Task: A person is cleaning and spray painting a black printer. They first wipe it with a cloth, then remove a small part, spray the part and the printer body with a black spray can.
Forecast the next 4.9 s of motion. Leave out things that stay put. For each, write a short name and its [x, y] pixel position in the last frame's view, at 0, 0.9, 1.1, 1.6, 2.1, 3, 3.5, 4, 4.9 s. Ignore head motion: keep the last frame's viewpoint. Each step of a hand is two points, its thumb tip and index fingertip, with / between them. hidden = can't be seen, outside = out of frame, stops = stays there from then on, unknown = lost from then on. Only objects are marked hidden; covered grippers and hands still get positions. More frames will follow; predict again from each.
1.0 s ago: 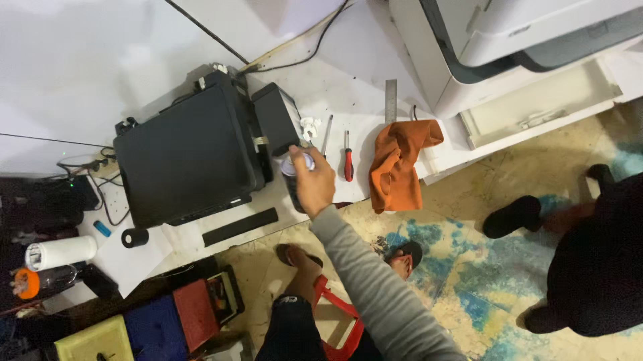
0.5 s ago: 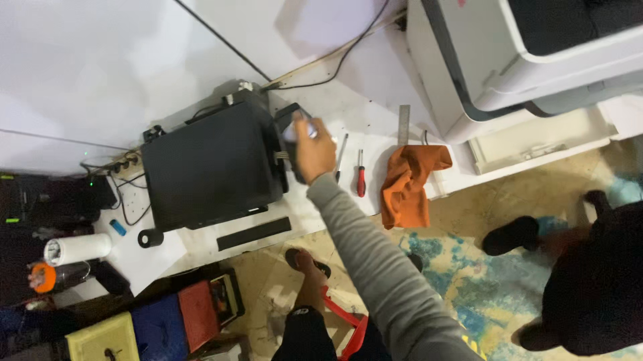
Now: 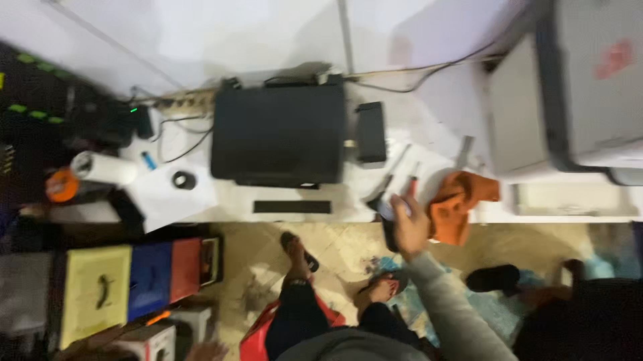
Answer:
black spray can: [391, 221] [316, 230] [243, 242] [198, 227] [207, 222] [196, 113] [205, 211] [327, 217] [442, 133]
left hand: [228, 330]/[235, 335] [136, 235]/[140, 245] [150, 230]/[156, 235] [167, 215]/[172, 223] [174, 229]/[184, 234] [164, 228]/[175, 234] [141, 168]/[149, 158] [135, 200]/[149, 194] [159, 163]/[175, 166]
right hand: [388, 188]/[387, 190] [317, 211]/[327, 218] [237, 231]/[249, 229] [182, 223]/[199, 215] [193, 209]/[213, 213] [182, 91]/[205, 104] [189, 203]/[208, 201] [332, 197]/[361, 198] [429, 129]/[465, 126]

